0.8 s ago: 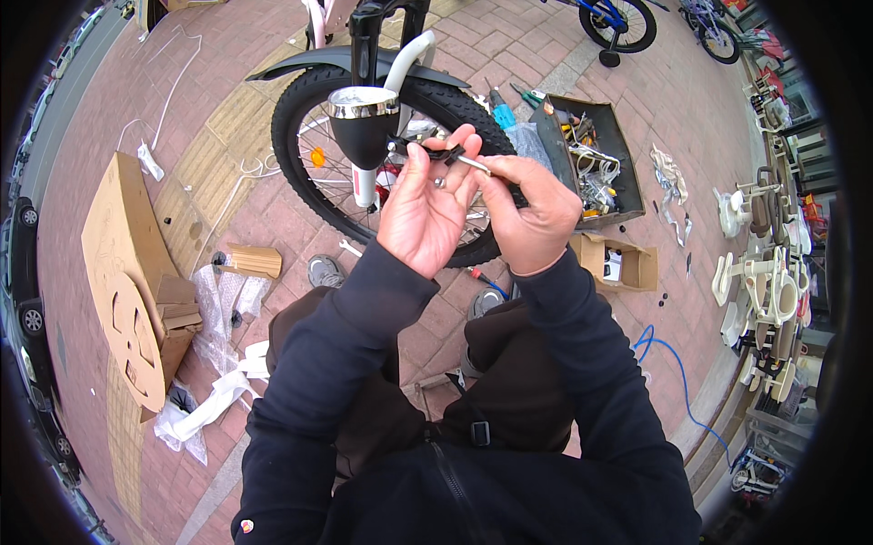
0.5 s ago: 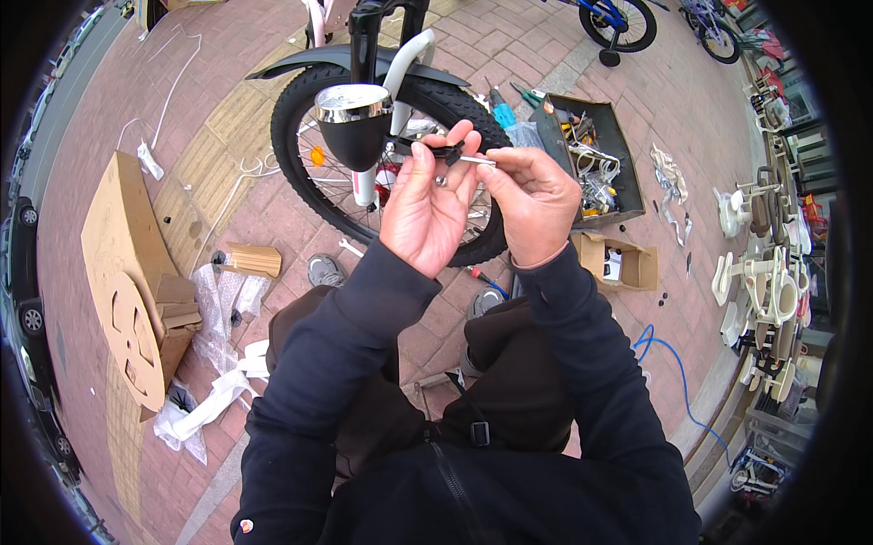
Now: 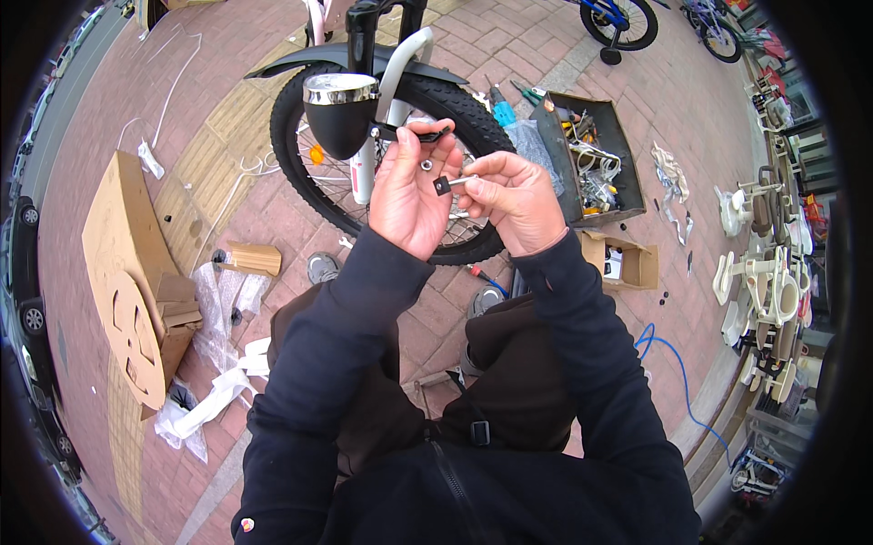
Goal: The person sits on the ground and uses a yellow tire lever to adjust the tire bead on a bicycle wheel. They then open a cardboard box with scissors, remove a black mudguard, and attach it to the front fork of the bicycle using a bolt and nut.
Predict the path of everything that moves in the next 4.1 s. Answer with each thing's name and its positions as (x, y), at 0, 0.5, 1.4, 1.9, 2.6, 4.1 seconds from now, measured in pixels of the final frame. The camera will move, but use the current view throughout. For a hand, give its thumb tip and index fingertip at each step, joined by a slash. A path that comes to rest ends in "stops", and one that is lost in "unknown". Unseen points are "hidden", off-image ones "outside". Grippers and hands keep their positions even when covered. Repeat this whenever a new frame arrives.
black and chrome bicycle headlight with bracket: (341, 114) (361, 84) (483, 122) (490, 123) (474, 129) (471, 104)
silver bolt with black spacer: (456, 183) (442, 207) (458, 209) (466, 210) (477, 197) (465, 196)
left hand: (400, 130)/(427, 127) (417, 129)/(441, 131) (459, 192)/(461, 192) (462, 190)/(466, 194) (472, 172)/(469, 193) (458, 166)/(467, 183)
right hand: (472, 180)/(468, 169) (457, 210)/(456, 197) (482, 203)/(478, 197) (480, 202)/(477, 197) (486, 183)/(476, 186) (478, 196)/(466, 183)

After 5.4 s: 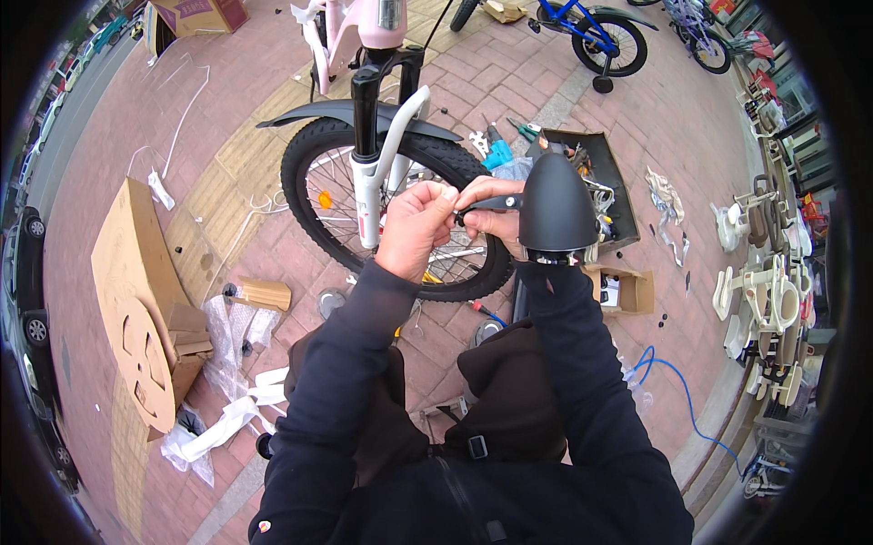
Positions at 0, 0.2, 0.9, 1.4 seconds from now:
black and chrome bicycle headlight with bracket: (557, 207) (550, 193) (548, 179) (510, 194)
left hand: (447, 189)/(452, 201) (441, 186)/(443, 189) (451, 192)/(454, 188) (471, 230)/(474, 212)
right hand: (463, 217)/(459, 204) (456, 204)/(450, 191) (466, 202)/(460, 176) (462, 250)/(459, 210)

